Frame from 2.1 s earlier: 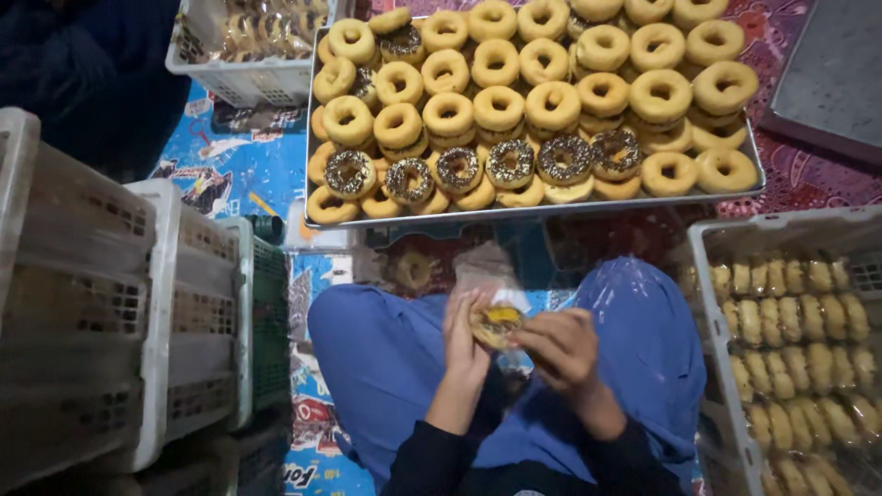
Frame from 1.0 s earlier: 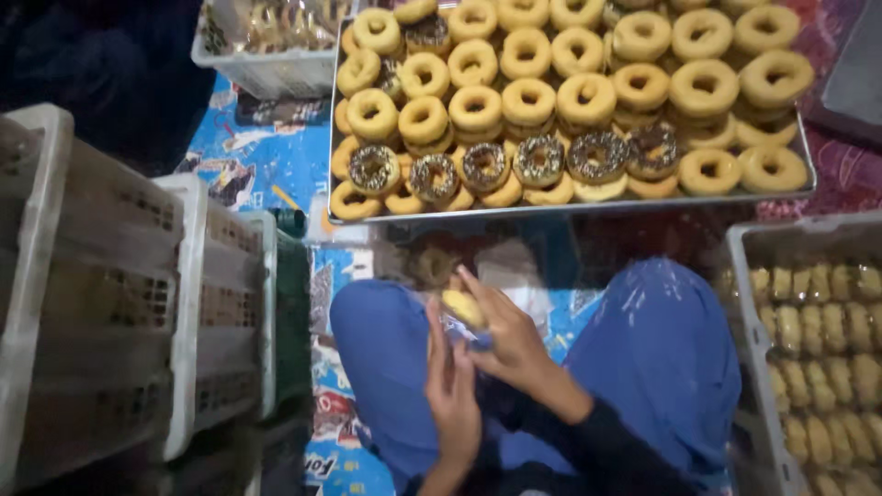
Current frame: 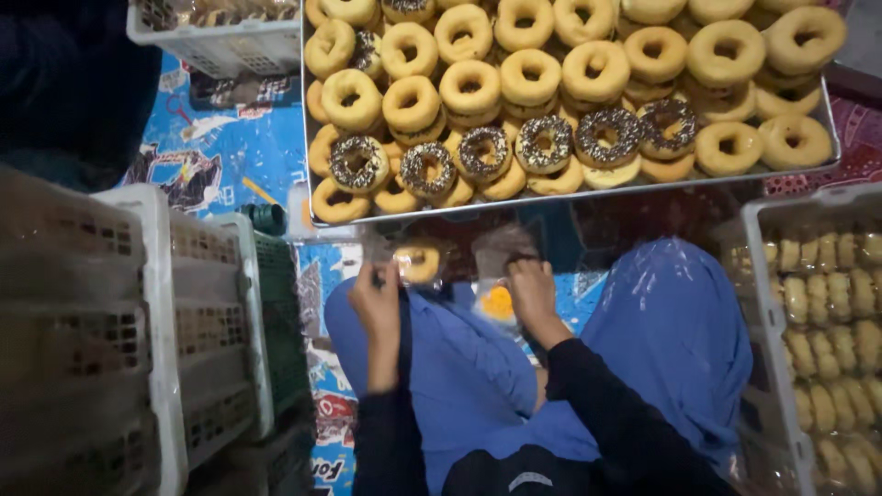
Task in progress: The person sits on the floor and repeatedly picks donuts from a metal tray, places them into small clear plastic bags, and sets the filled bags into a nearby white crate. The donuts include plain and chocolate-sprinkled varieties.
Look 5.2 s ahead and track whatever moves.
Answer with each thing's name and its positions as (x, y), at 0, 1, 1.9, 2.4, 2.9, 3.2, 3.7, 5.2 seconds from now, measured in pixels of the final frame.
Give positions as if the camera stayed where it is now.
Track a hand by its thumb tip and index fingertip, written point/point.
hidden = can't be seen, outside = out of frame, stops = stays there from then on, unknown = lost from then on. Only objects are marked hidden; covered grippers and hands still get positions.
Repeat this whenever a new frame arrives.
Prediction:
stack of clear bags with orange logo: (502, 282) (517, 271) (528, 333) (501, 291) (404, 329) (397, 328) stops
pile of clear bags with orange logo: hidden hidden (515, 258) (510, 267) (505, 274) (499, 270) (510, 273) (509, 284)
left hand: (392, 269)/(386, 274) (509, 290)/(500, 287) (490, 290)/(505, 296) (462, 269)/(474, 263) (374, 291)/(383, 297) stops
right hand: (500, 280)/(510, 270) (518, 279)/(528, 272) (505, 309)/(504, 295) (529, 273)/(548, 259) (526, 274)/(540, 263) (492, 286)/(510, 269) (480, 279)/(482, 275) (513, 275)/(510, 263)

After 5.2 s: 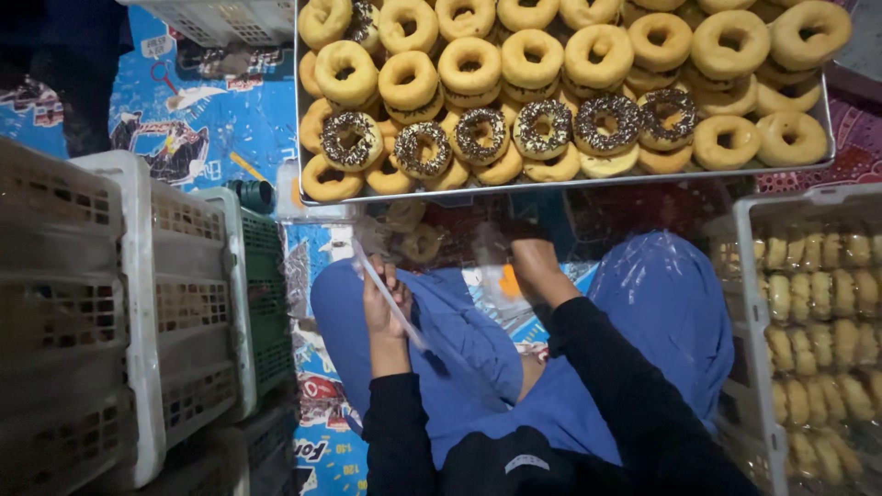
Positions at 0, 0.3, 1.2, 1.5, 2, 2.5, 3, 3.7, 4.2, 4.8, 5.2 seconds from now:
stack of clear bags with orange logo: (390, 299) (389, 298) (388, 294) (388, 293) (393, 290) (390, 289) (436, 314) (424, 282) (422, 278) (438, 279) (454, 297)
left hand: (367, 267)/(379, 274) (365, 267)/(377, 274) (364, 265)/(377, 271) (363, 265)/(377, 271) (367, 262)/(383, 267) (361, 261)/(378, 266) (419, 267)/(435, 262) (396, 262)/(417, 249) (391, 259)/(412, 250) (411, 260)/(432, 252) (423, 262)/(439, 260)
right hand: (511, 258)/(509, 246) (509, 260)/(514, 261) (494, 266)/(500, 253) (520, 250)/(518, 239) (531, 255)/(522, 227) (520, 258)/(515, 251) (503, 270)/(498, 247) (508, 269)/(511, 264) (507, 269)/(507, 265) (496, 268)/(496, 240) (518, 259)/(532, 216)

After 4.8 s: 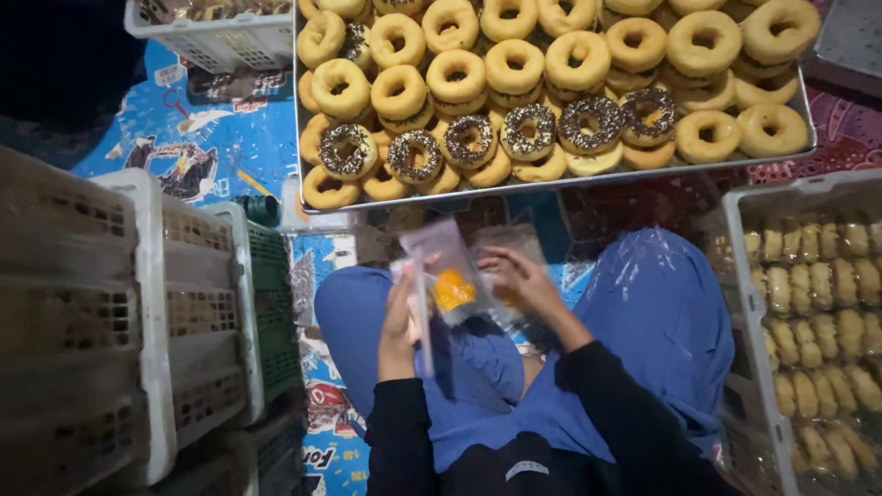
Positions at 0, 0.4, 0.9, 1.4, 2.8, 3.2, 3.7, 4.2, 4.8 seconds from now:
stack of clear bags with orange logo: (434, 287) (452, 303) (450, 295) (455, 299) (423, 292) (419, 292) (447, 320) (454, 311) (443, 298)
left hand: (407, 269)/(427, 260) (420, 270)/(436, 268) (429, 268)/(435, 271) (433, 271)/(439, 271) (397, 272)/(405, 263) (393, 274)/(402, 265) (432, 290)/(440, 271) (438, 289)/(444, 275) (426, 283)/(408, 259)
right hand: (489, 272)/(489, 245) (510, 262)/(520, 219) (475, 286)/(476, 248) (462, 300)/(476, 252) (488, 293)/(500, 259) (527, 268)/(530, 235) (493, 288)/(484, 250) (483, 296)/(476, 271) (503, 265)/(509, 241)

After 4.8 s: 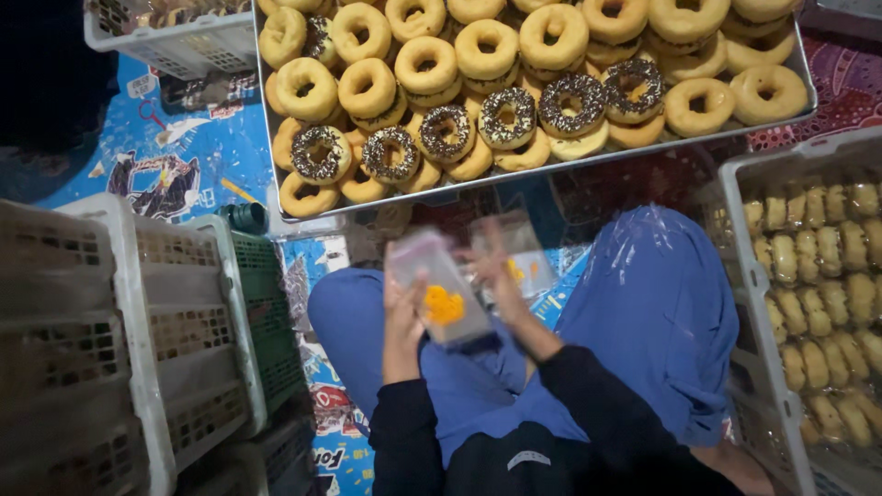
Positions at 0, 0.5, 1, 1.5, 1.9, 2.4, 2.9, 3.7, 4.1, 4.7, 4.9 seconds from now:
stack of clear bags with orange logo: (437, 292) (415, 294) (414, 289) (416, 287) (417, 287) (416, 285) (415, 288) (416, 285) (418, 284) hidden hidden
pile of clear bags with orange logo: (514, 258) (497, 263) (494, 263) (500, 260) (501, 259) (491, 261) (507, 246) (503, 252) (508, 250) (504, 257) (500, 260)
left hand: (418, 278)/(399, 254) (394, 277)/(388, 257) (395, 272)/(388, 250) (396, 270)/(388, 248) (395, 271)/(386, 250) (396, 270)/(389, 249) (394, 270)/(387, 251) (394, 268)/(386, 249) (399, 267)/(388, 245) (488, 261)/(451, 246) (490, 262)/(458, 240)
right hand: (496, 255)/(501, 229) (498, 255)/(503, 251) (499, 252)/(499, 250) (498, 254)/(494, 250) (507, 253)/(534, 239) (503, 259)/(516, 249) (487, 271)/(503, 249) (513, 243)/(511, 239) (509, 259)/(538, 237) (532, 244)/(543, 241) (525, 255)/(532, 252)

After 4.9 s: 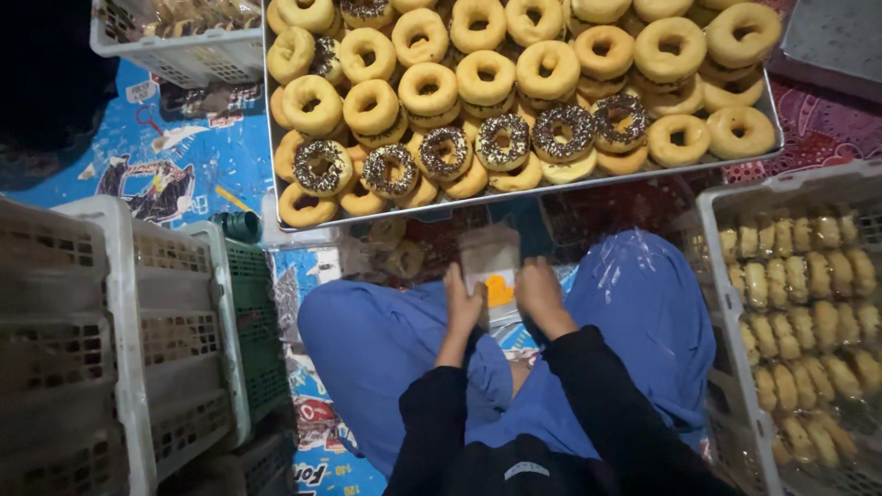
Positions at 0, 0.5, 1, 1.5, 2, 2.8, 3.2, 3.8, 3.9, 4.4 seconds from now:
chocolate-sprinkled donut: (620, 120) (620, 120) (620, 120) (620, 120) (633, 114) (470, 286) (488, 270) (536, 381) (529, 381) (428, 311)
pile of clear bags with orange logo: (493, 276) (491, 272) (503, 269) (515, 261) stops
single clear bag with yellow logo: hidden hidden (499, 252) (559, 255) (434, 242) (467, 278) (492, 270) (537, 378) (528, 377) (427, 310)
left hand: (482, 278)/(452, 255) (498, 325)/(473, 273) (500, 277)/(476, 258) (569, 315)/(571, 295) (408, 238)/(422, 229) (454, 269)/(451, 224) (491, 275)/(509, 252) (519, 338)/(523, 338) (518, 339)/(519, 342) (422, 338)/(400, 304)
right hand: (517, 271)/(523, 269) (505, 261)/(510, 252) (514, 259)/(514, 256) (545, 300)/(544, 270) (611, 146)/(665, 115) (496, 317)/(501, 272) (530, 325)/(528, 316) (525, 344)/(514, 324) (523, 344)/(519, 325) (494, 322)/(494, 257)

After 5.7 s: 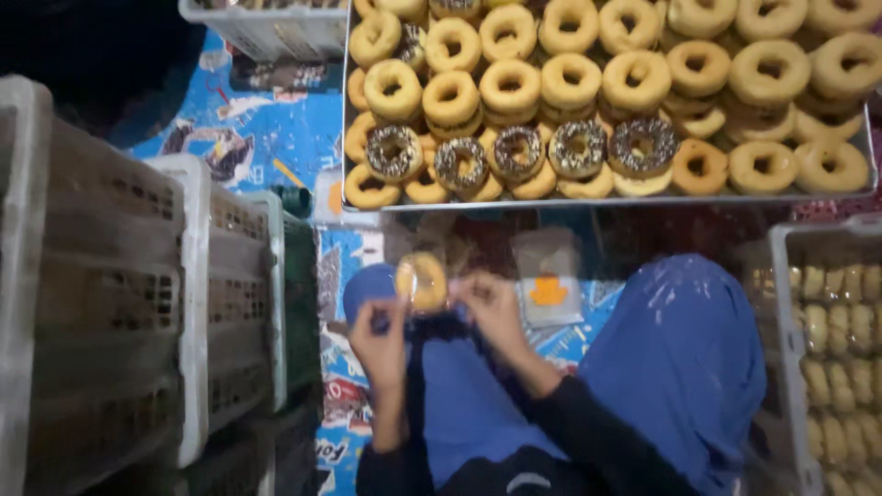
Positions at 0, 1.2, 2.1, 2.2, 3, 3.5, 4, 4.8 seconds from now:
donut in clear bag: hidden (468, 269) (770, 444) (863, 460) outside hidden hidden hidden
donut in clear bag: hidden hidden (769, 465) (864, 483) outside hidden hidden hidden
chocolate-sprinkled donut: (422, 282) (531, 292) (764, 420) (864, 440) outside hidden hidden hidden
pile of clear bags with orange logo: (547, 278) (547, 278) (547, 278) (547, 278) (547, 278) (558, 296) (567, 291) (567, 291)
single clear bag with yellow logo: (422, 282) (531, 292) (764, 420) (864, 440) outside hidden hidden hidden
single clear bag with yellow logo: hidden hidden hidden hidden hidden (555, 278) (560, 267) (473, 262)
left hand: (403, 305)/(400, 314) (486, 278)/(460, 260) (742, 469)/(738, 374) (745, 463)/(738, 377) (547, 330)/(553, 310) (539, 325)/(540, 302) (553, 281)/(542, 268) (442, 254)/(461, 251)
right hand: (459, 299)/(455, 304) (533, 287)/(531, 279) (711, 456)/(780, 406) (807, 471)/outside outside (575, 288)/(569, 279) (575, 284)/(570, 278) (639, 176)/(689, 150)

